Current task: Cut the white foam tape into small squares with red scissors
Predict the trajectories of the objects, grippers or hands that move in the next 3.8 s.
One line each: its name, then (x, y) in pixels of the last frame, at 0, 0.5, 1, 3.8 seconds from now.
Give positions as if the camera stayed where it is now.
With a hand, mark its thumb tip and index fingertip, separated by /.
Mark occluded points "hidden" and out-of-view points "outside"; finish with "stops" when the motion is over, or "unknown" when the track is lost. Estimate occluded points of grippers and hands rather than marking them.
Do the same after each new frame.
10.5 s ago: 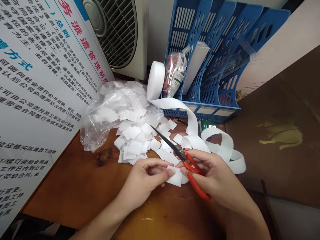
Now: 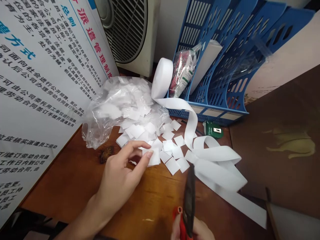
long white foam tape strip: (213, 160) (213, 160) (217, 168) (222, 164)
small white foam tape square: (153, 157) (148, 134) (159, 154) (198, 186)
left hand: (149, 153)/(149, 150) (146, 140)/(148, 141) (150, 150)/(150, 148) (200, 189)/(198, 193)

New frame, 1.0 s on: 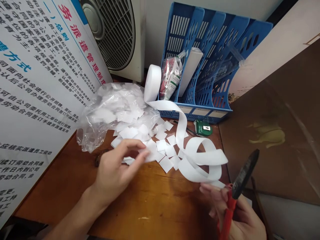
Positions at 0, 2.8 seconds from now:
long white foam tape strip: (201, 160) (197, 153)
small white foam tape square: (150, 152) (185, 178)
left hand: (141, 149)/(141, 147) (187, 180)/(185, 185)

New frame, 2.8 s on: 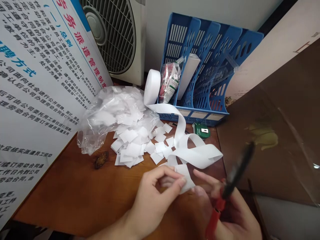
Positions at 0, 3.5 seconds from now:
long white foam tape strip: (195, 155) (181, 159)
small white foam tape square: (184, 180) (156, 170)
left hand: (186, 182)/(184, 186) (160, 167)/(159, 163)

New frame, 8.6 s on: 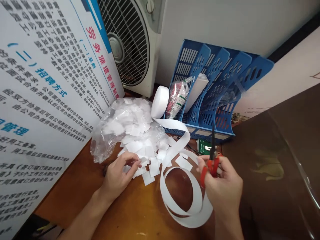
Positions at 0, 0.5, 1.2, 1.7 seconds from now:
red-handled scissors: (212, 159) (220, 173) (233, 184) (211, 197)
long white foam tape strip: (182, 180) (186, 172) (181, 188) (179, 177)
small white foam tape square: (140, 164) (156, 193) (161, 186) (168, 192)
left hand: (137, 161)/(137, 160) (152, 186)/(152, 191) (165, 183)/(162, 185) (171, 190)/(166, 195)
right hand: (199, 161)/(203, 160) (196, 169)/(206, 174) (195, 174)/(208, 185) (177, 186)/(185, 197)

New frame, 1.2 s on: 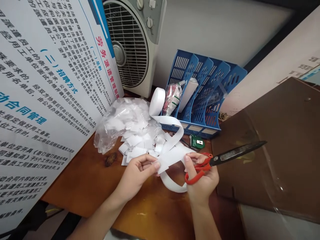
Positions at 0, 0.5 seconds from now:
red-handled scissors: (214, 161) (198, 172)
small white foam tape square: (159, 166) (165, 170)
left hand: (162, 163)/(160, 166) (167, 168)/(163, 172)
right hand: (186, 157)/(196, 165) (172, 167)/(179, 175)

